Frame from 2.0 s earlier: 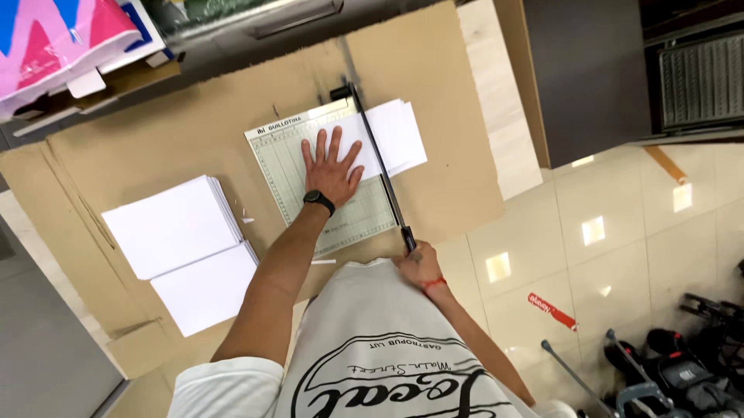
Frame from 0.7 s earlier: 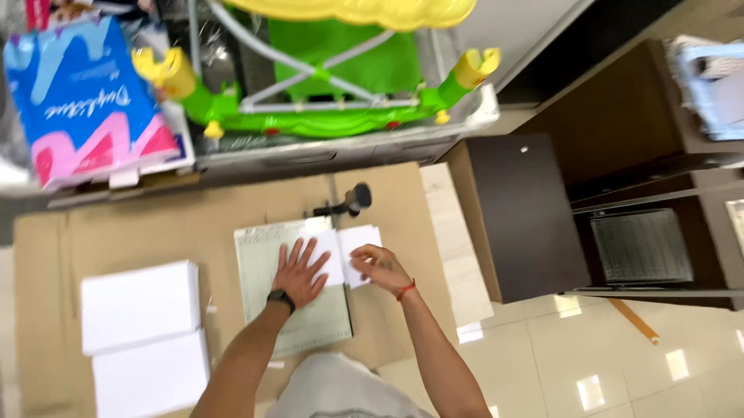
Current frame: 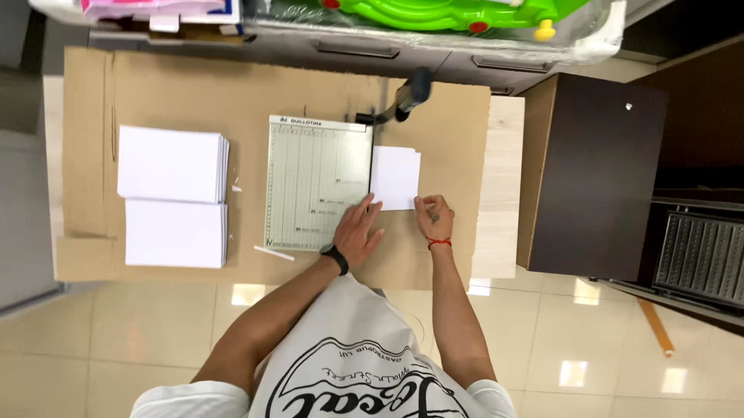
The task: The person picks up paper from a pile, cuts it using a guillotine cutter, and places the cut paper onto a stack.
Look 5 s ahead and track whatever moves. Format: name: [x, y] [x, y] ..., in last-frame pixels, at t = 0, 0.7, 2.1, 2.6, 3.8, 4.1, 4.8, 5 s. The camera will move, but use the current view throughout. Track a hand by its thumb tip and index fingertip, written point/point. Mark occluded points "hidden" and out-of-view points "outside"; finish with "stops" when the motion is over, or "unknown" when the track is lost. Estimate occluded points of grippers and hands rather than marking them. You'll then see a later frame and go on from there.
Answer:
white paper sheet: [174, 233] [174, 233] [170, 231] [170, 230] [176, 231] [176, 231] [184, 236] [196, 234]
left hand: [384, 227]/[383, 200] [261, 279]/[267, 267] [193, 269]/[182, 261] [189, 273]/[178, 265] [191, 258]/[194, 253] [193, 258]/[196, 254] [198, 253]/[207, 255] [192, 261]/[199, 260]
right hand: [416, 197]/[423, 201] [216, 267]/[220, 258] [209, 257]/[191, 241] [206, 265]/[186, 238] [203, 261]/[196, 236] [203, 261]/[193, 239] [192, 265]/[194, 243] [219, 245]/[226, 236]

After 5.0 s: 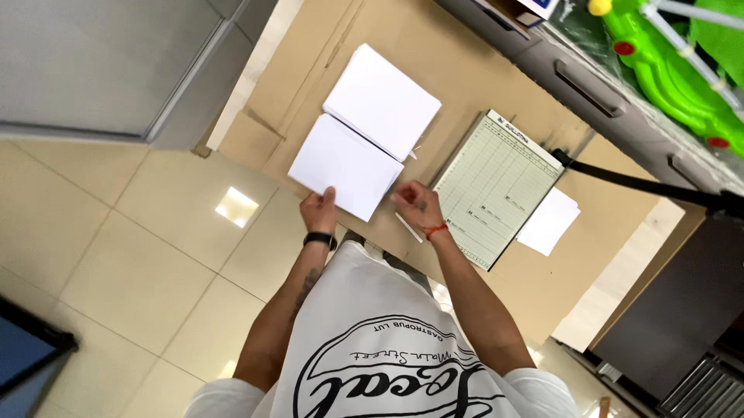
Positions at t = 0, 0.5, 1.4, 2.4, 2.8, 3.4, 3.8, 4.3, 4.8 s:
black guillotine blade arm: [663, 189] [663, 189] [663, 189] [663, 189] [663, 189] [663, 189] [663, 189] [738, 215] [551, 241]
white paper sheet: [345, 166] [443, 190] [548, 209] [547, 208] [548, 207] [550, 209] [561, 215] [575, 215] [554, 206]
left hand: [329, 188]/[333, 190] [424, 204]/[423, 215] [531, 206]/[544, 190] [531, 208]/[546, 190] [532, 208]/[546, 189] [535, 210]/[549, 191] [544, 215]/[560, 195] [556, 213]/[574, 196] [543, 214]/[561, 202]
right hand: [388, 196]/[394, 190] [453, 239]/[453, 235] [566, 241]/[566, 241] [564, 237]/[563, 238] [565, 236]/[566, 236] [564, 237]/[564, 237] [579, 247]/[580, 246] outside [507, 309]/[509, 314]

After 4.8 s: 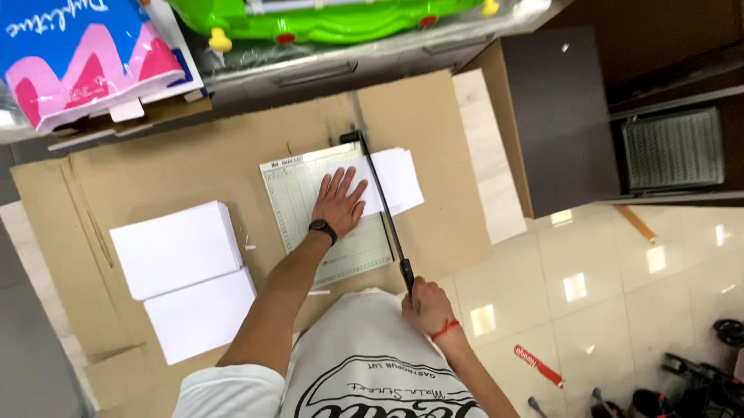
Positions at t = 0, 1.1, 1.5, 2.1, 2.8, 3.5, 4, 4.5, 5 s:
black guillotine blade arm: [388, 215] [403, 148] [404, 108] stops
white paper sheet: [366, 186] [358, 185] [360, 192] [390, 182] hidden hidden hidden hidden hidden
white paper sheet: [201, 315] [201, 315] [201, 315] [201, 315] [201, 315] [201, 315] [191, 322] stops
left hand: [366, 200]/[368, 178] [368, 200]/[368, 177] [374, 205]/[375, 181] [395, 205]/[387, 177] [342, 306]/[347, 296] [240, 361]/[224, 350] [232, 359]/[208, 355] [230, 359]/[204, 351] [205, 356]/[209, 344]
right hand: [408, 296]/[415, 295] [457, 163]/[402, 183] [390, 196]/[385, 192] [406, 189]/[407, 187] [286, 301]/[288, 295] [252, 331]/[231, 318] [242, 338]/[218, 318] [239, 345]/[210, 320] [240, 337]/[214, 311]

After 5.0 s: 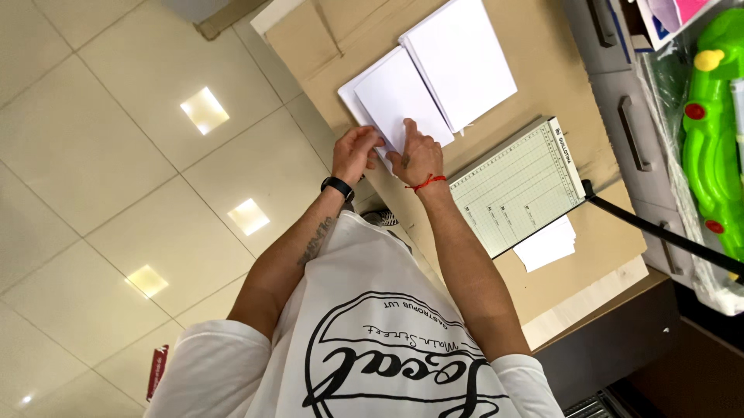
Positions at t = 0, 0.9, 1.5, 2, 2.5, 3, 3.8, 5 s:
black guillotine blade arm: [668, 235] [668, 235] [668, 235] [668, 235] [668, 235] [668, 235] [668, 235] [560, 265]
white paper sheet: [402, 104] [446, 156] [533, 229] [536, 223] [537, 224] [537, 223] [535, 225] [539, 218]
left hand: [376, 133]/[377, 129] [424, 166]/[421, 179] [522, 201]/[521, 184] [531, 214]/[548, 208] [534, 219]/[551, 210] [532, 218]/[549, 208] [534, 221]/[553, 213] [533, 223]/[552, 220]
right hand: [388, 156]/[407, 121] [450, 222]/[447, 210] [532, 263]/[530, 263] [539, 259]/[537, 259] [539, 258]/[537, 259] [541, 258]/[539, 258] [538, 258]/[537, 259] [528, 315]/[529, 323]

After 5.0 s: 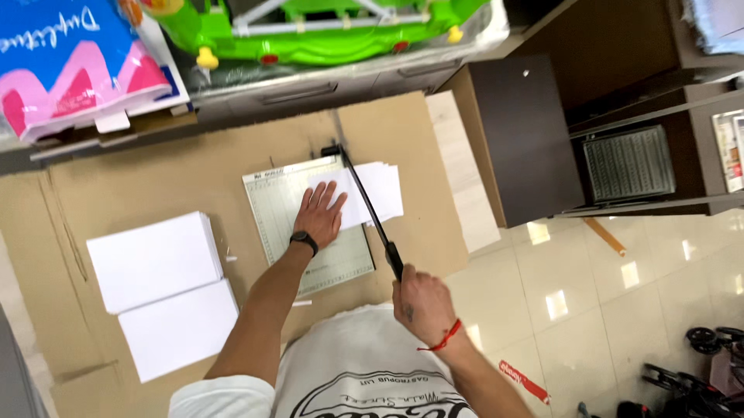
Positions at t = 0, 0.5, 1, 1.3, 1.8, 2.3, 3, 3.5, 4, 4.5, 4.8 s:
black guillotine blade arm: [374, 218] [364, 224] [380, 224] [352, 123] stops
white paper sheet: [345, 197] [335, 199] [336, 196] [342, 194] [339, 190] [366, 190] hidden hidden hidden hidden hidden
stack of small cut white papers: [381, 192] [381, 192] [381, 192] [381, 192] [381, 192] [395, 174] [465, 285] [338, 257] [297, 257] [293, 242] [298, 235]
left hand: [342, 212]/[347, 191] [347, 214]/[350, 194] [344, 211]/[349, 191] [348, 210]/[352, 188] [349, 202]/[353, 182] [366, 192]/[362, 162] [413, 292]/[419, 257] [302, 248]/[305, 239] [303, 238]/[291, 233] [290, 235]/[290, 231] [299, 240]/[296, 229]
right hand: [396, 286]/[406, 286] [374, 300]/[380, 309] [408, 263]/[399, 279] [431, 110]/[375, 126] [358, 209]/[360, 205] [392, 200]/[396, 201] [437, 305]/[441, 302] [346, 244]/[345, 236] [339, 226]/[329, 222] [332, 227]/[326, 223] [322, 242]/[321, 219]

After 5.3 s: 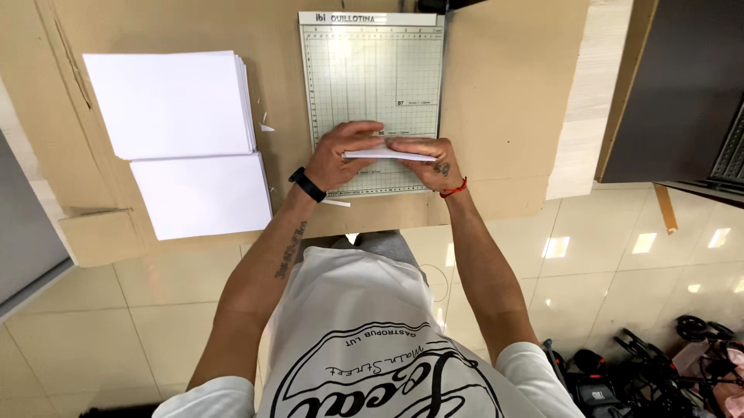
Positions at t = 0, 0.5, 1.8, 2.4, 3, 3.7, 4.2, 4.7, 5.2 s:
stack of small cut white papers: [389, 153] [386, 151] [518, 175] [522, 143] stops
white paper sheet: [201, 196] [201, 196] [201, 196] [201, 196] [201, 196] [201, 196] [198, 190] [210, 184] [211, 179]
left hand: [378, 158]/[386, 140] [386, 167]/[397, 152] [502, 153]/[499, 118] [459, 219]/[453, 202] [401, 226]/[396, 208] [271, 248]/[268, 238] [229, 238]/[204, 224] [224, 221]/[219, 217] [225, 221]/[220, 216]
right hand: [392, 159]/[390, 146] [392, 161]/[389, 149] [496, 193]/[494, 190] [511, 166]/[503, 171] [392, 190]/[390, 181] [252, 232]/[236, 211] [236, 234]/[220, 216] [245, 231]/[230, 205] [245, 226]/[230, 203]

